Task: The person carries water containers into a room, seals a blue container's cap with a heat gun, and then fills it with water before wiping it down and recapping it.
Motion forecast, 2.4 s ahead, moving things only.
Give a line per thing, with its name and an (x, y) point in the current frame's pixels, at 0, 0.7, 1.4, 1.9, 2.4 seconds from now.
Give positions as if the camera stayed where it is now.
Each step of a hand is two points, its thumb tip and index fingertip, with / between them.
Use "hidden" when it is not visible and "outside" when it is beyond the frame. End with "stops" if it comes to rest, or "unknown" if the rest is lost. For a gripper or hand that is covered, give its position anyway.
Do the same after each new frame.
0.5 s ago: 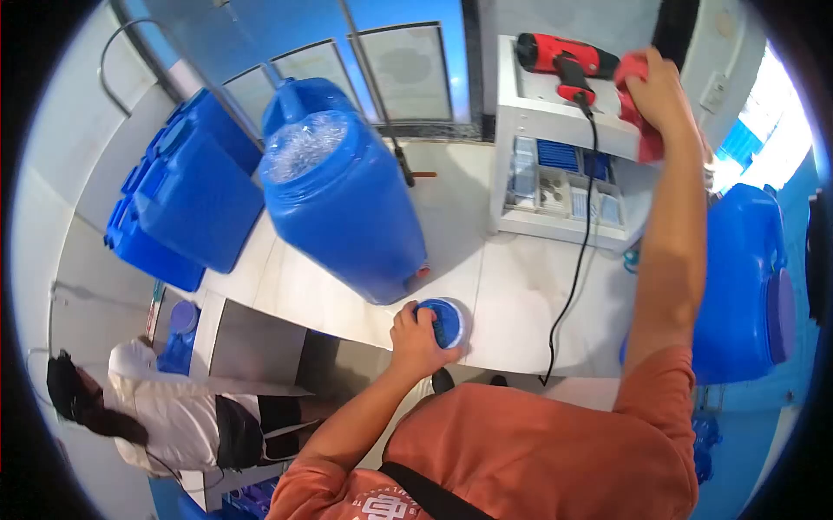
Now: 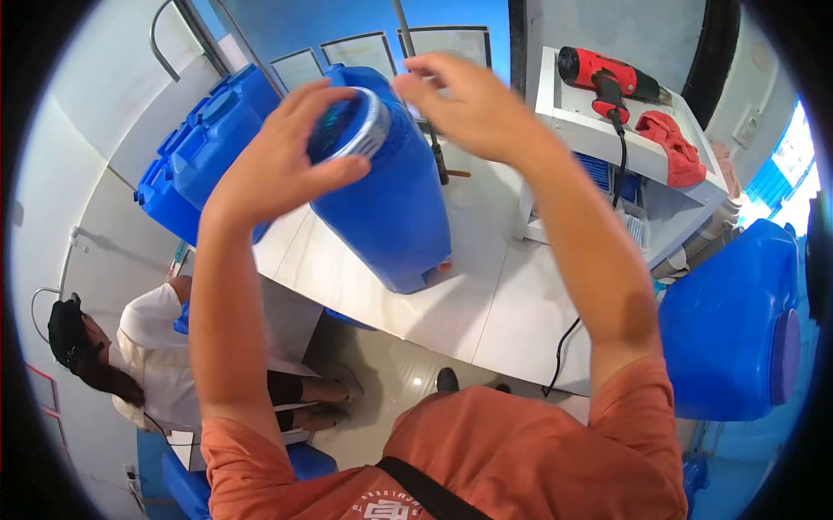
blue cap with white rim: (349, 127) (350, 127) (347, 129) (355, 131) (331, 137)
blue water container with spigot: (384, 192) (384, 192) (384, 192) (384, 192) (398, 205)
left hand: (356, 171)/(332, 94) (369, 166)/(347, 93) (304, 166)/(272, 86) (369, 181)/(358, 76) (337, 90)/(335, 89)
right hand: (405, 87)/(421, 68) (365, 120)/(380, 93) (384, 94)/(391, 84) (370, 94)/(367, 99) (448, 267)/(462, 250)

